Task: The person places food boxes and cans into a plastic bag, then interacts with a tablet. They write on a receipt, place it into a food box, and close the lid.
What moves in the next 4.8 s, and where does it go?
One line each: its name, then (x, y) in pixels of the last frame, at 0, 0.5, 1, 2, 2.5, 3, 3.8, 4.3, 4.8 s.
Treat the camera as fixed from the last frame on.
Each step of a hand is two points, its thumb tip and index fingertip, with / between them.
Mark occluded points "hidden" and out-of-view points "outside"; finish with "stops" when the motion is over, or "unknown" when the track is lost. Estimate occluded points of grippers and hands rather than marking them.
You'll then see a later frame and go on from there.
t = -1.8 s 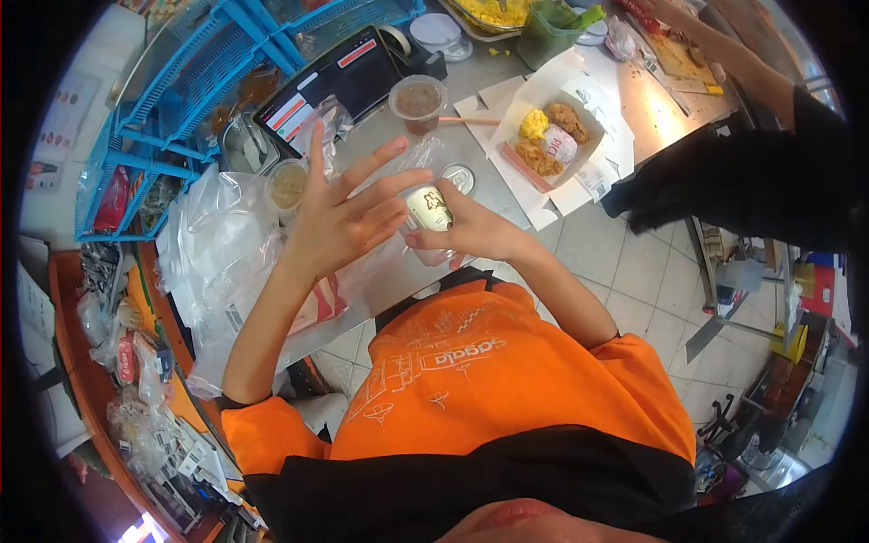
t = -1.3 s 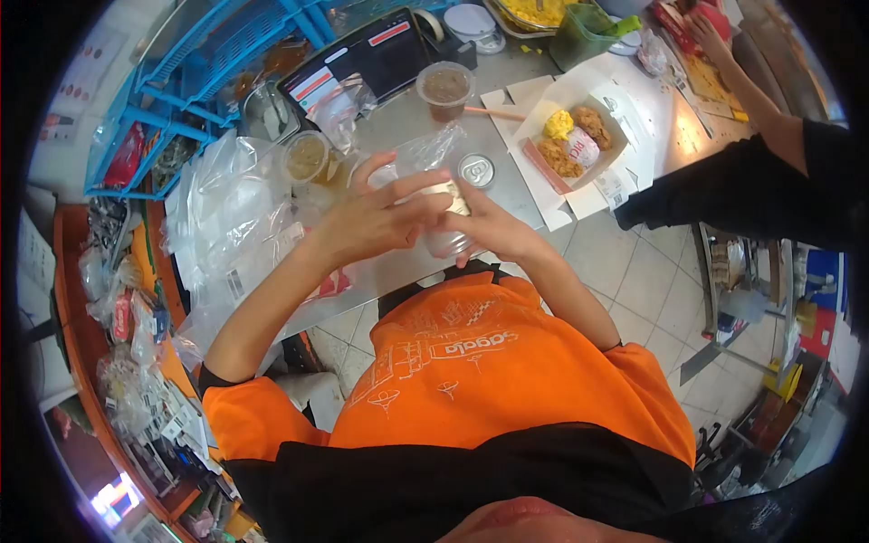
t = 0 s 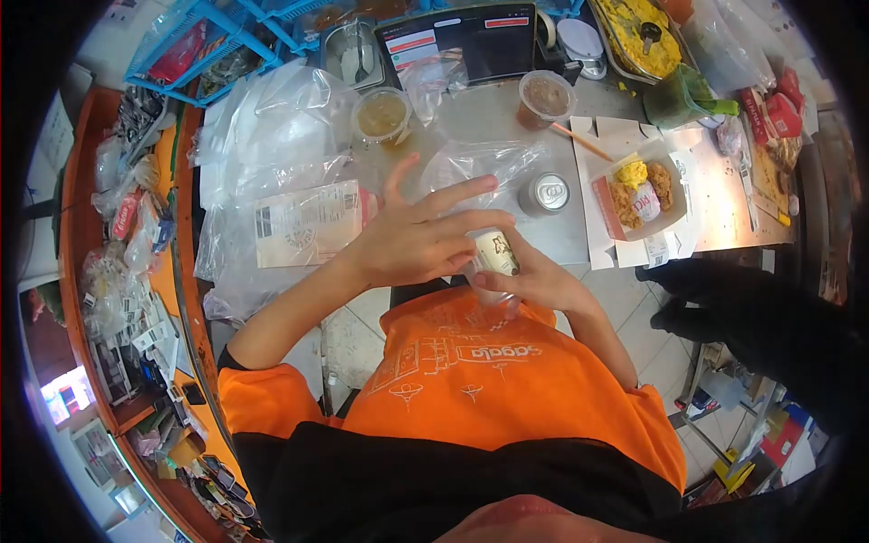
silver drink can with cream label: (493, 261) (486, 263) (479, 244) (545, 225) (497, 222) (421, 224) stops
large clear plastic bag: (478, 166) (478, 166) (470, 183) (471, 188) (431, 228) (445, 242) (435, 229) stops
small crumpled clear plastic bag: (433, 84) (433, 84) (433, 84) (433, 84) (433, 84) (433, 84) (440, 118) (459, 152) (477, 187)
left hand: (467, 253)/(492, 234) (463, 249)/(487, 232) (422, 283)/(421, 259) (483, 209)/(483, 184) (355, 249)/(372, 207) (369, 283)/(382, 226) (390, 266)/(355, 200) (384, 260)/(379, 214) (351, 247)/(355, 227)
right hand: (475, 275)/(482, 242) (472, 254)/(474, 231) (471, 254)/(474, 212) (536, 248)/(563, 186) (482, 240)/(485, 198) (554, 209)/(535, 184) (445, 125)/(435, 92) (465, 107)/(476, 64) (516, 200)/(514, 152)

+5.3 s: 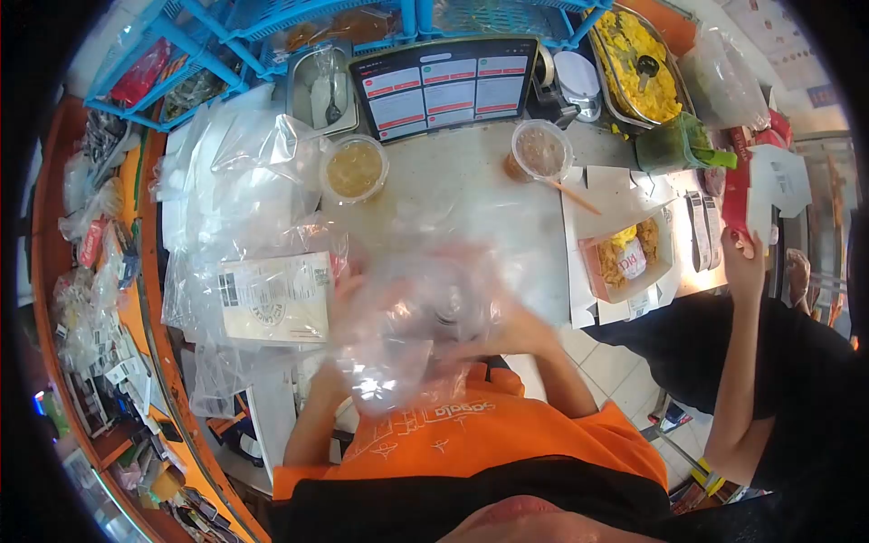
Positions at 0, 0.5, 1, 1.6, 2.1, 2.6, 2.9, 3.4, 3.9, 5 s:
silver drink can with cream label: (455, 301) (443, 290) (429, 276) (440, 282) (439, 287) (441, 284) (441, 283) (439, 281) (414, 264) (414, 264)
large clear plastic bag: (414, 326) (363, 286) (352, 334) (411, 363) (423, 371) (425, 366) (425, 364) (420, 365) (346, 315) (359, 327)
thin wrapped straw: hidden hidden hidden hidden hidden (443, 130) (444, 133) (449, 191) (456, 265) (427, 135)
left hand: (377, 290)/(365, 280) (420, 312)/(419, 296) (444, 311)/(417, 323) (454, 297)/(442, 304) (452, 294)/(439, 305) (451, 291)/(438, 302) (451, 290)/(438, 302) (454, 289)/(440, 299) (396, 251)/(396, 284) (394, 256)/(402, 282)
right hand: (463, 354)/(463, 277) (380, 248)/(366, 230) (307, 120)/(306, 122) (303, 94)/(300, 94) (388, 82)/(384, 71) (452, 129)/(451, 125) (455, 135)/(456, 132) (449, 145)/(451, 141) (481, 254)/(486, 246) (442, 132)/(441, 128)

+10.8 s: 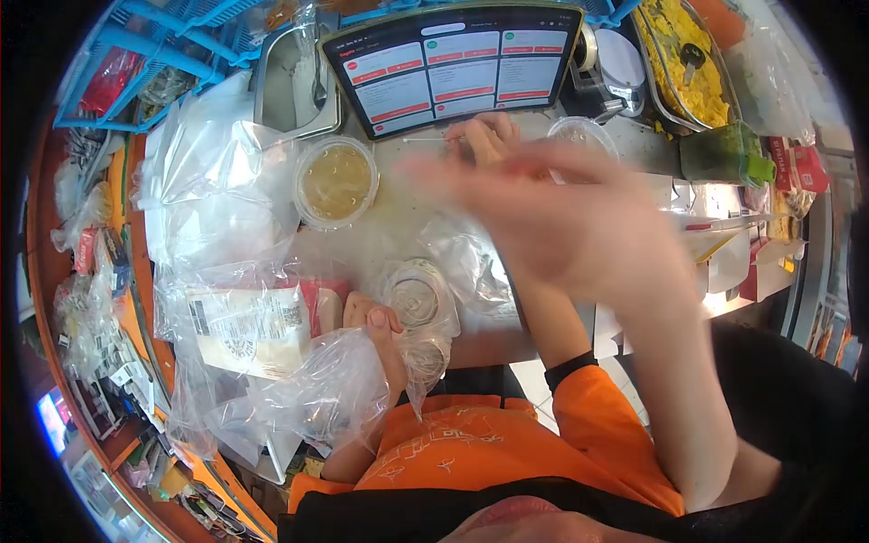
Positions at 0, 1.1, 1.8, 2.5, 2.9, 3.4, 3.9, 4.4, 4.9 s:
large clear plastic bag: hidden (332, 380) (298, 343) (293, 358) (292, 368) (285, 354) (279, 361) (297, 352) (356, 348)
right hand: (457, 175)/(438, 160) (456, 143)/(458, 134) (464, 384)/(462, 373) (407, 346)/(425, 342) (427, 344)/(433, 327) (416, 341)/(417, 326) (417, 340)/(418, 322) (428, 339)/(437, 332) (417, 400)/(434, 371)

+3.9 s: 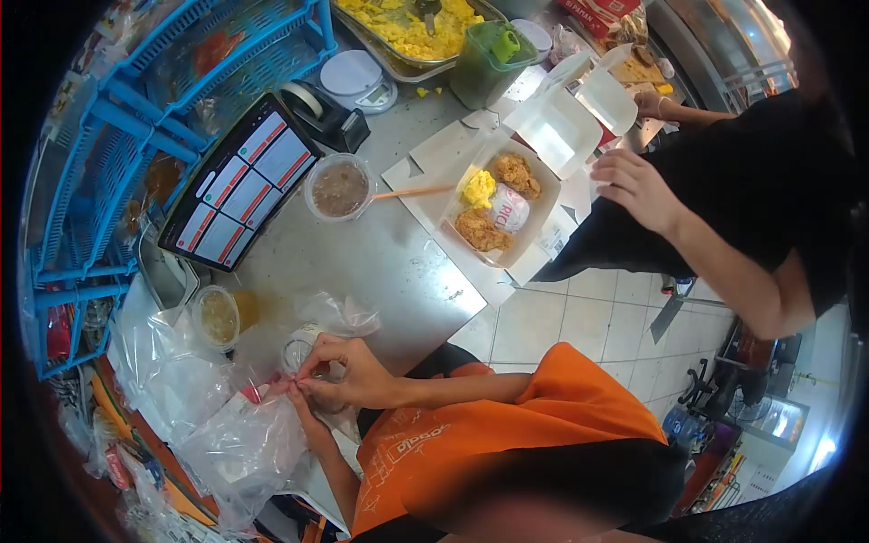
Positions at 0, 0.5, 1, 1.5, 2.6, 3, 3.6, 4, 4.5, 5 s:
large clear plastic bag: (251, 445) (252, 432) (267, 408) (287, 474) (284, 504) (280, 408) (279, 412) (269, 423) (257, 438) (246, 461)
red and white food box with receipt: (234, 432) (234, 432) (234, 432) (234, 432) (234, 432) hidden hidden hidden hidden (248, 473)
left hand: (286, 382)/(284, 372) (287, 387)/(273, 379) (292, 388)/(263, 373) (242, 501)/(235, 503) (233, 500)/(197, 493) (220, 486)/(185, 462) (211, 487)/(187, 471) (192, 496)/(183, 447) (207, 463)/(213, 434) (234, 475)/(226, 466)
right hand: (308, 384)/(303, 373) (310, 380)/(310, 373) (312, 421)/(305, 397) (313, 452)/(287, 436) (284, 526)/(272, 500) (257, 510)/(201, 477) (210, 485)/(166, 471) outside (258, 490)/(230, 492) (250, 422)/(222, 424)

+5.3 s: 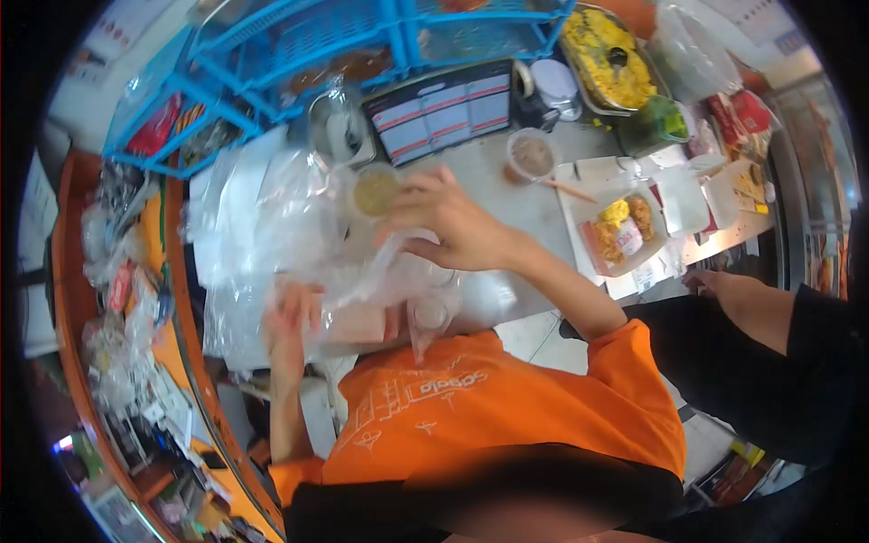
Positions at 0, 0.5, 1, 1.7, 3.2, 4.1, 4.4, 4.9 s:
large clear plastic bag: (380, 282) (367, 287) (362, 291) (402, 270) hidden (403, 284) stops
red and white food box with receipt: (350, 320) (340, 320) (350, 314) (338, 301) hidden (334, 282) stops
left hand: (293, 308)/(317, 302) (351, 281)/(360, 294) (342, 310)/(347, 303) (341, 297)/(337, 282) unknown
right hand: (410, 251)/(387, 243) (385, 292)/(354, 300) (377, 273)/(359, 271) (472, 161)/(480, 148) (474, 168)/(467, 147) (471, 164)/(469, 137) (469, 165)/(469, 140) (468, 164)/(467, 133)

